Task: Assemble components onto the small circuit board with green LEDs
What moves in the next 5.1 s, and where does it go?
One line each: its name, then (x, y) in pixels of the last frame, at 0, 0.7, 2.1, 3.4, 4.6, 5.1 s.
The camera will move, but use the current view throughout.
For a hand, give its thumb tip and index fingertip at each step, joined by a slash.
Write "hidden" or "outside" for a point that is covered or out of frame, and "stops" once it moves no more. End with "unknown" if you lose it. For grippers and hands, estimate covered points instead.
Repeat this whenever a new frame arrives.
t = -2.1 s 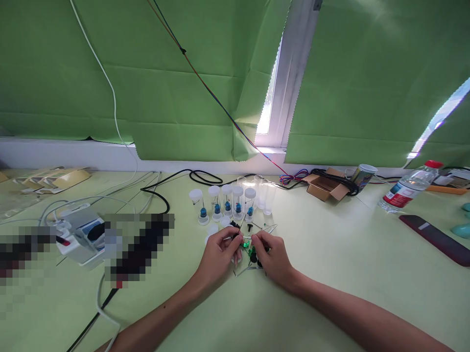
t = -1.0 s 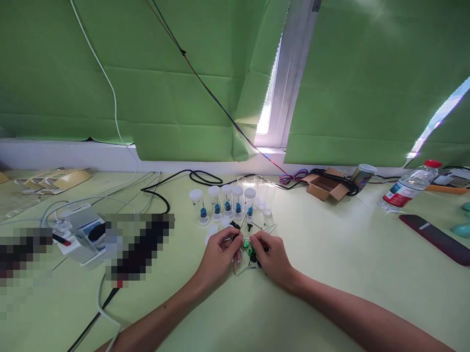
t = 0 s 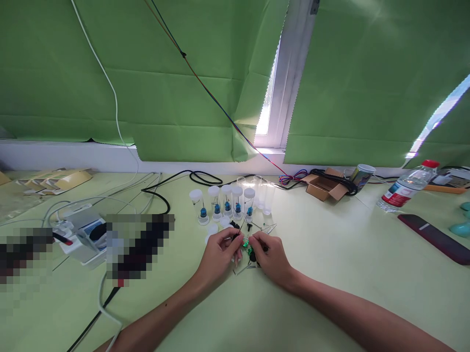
right hand: (250, 238)/(255, 252) (251, 237)/(251, 244) (251, 241)/(246, 237) (254, 239)/(249, 243) (259, 234)/(261, 253) (258, 234)/(262, 253)

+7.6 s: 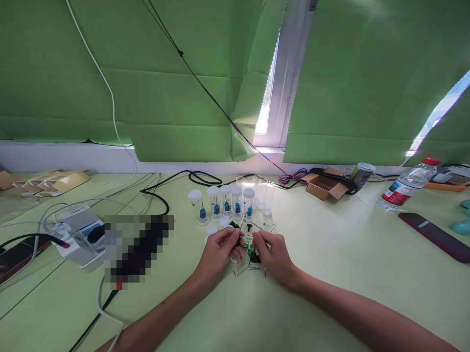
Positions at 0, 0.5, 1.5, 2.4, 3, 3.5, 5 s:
right hand: (254, 233)/(258, 252) (252, 225)/(259, 253) (251, 233)/(255, 248) (250, 231)/(247, 239) (249, 233)/(247, 241) (250, 234)/(247, 243) (249, 238)/(243, 247)

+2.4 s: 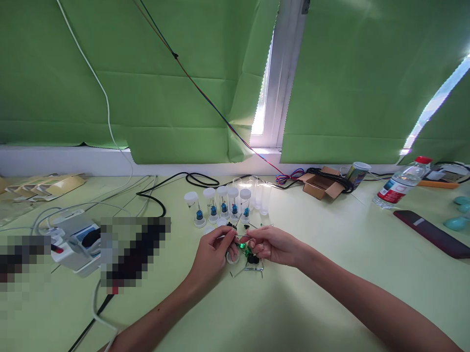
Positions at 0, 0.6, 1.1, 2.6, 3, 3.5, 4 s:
right hand: (246, 232)/(243, 240) (244, 234)/(242, 242) (246, 235)/(243, 244) (245, 239)/(239, 248) (241, 236)/(243, 249) (251, 236)/(244, 245) (254, 235)/(243, 239)

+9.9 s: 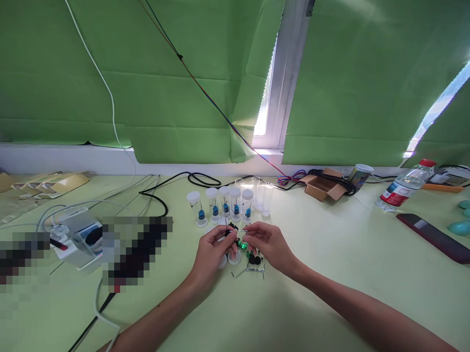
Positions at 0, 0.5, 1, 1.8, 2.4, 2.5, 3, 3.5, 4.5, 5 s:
right hand: (244, 238)/(244, 234) (246, 233)/(245, 238) (249, 227)/(252, 242) (248, 235)/(247, 231) (247, 231)/(250, 240) (248, 231)/(251, 241) (248, 232)/(249, 242) (246, 238)/(245, 234) (249, 229)/(255, 243) (247, 234)/(247, 233)

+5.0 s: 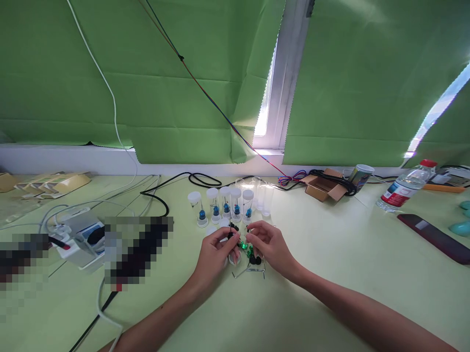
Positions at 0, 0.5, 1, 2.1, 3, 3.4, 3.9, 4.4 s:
right hand: (248, 234)/(248, 233) (247, 234)/(247, 234) (248, 232)/(251, 244) (246, 240)/(245, 235) (248, 235)/(248, 239) (248, 235)/(248, 238) (250, 234)/(250, 242) (251, 230)/(254, 244)

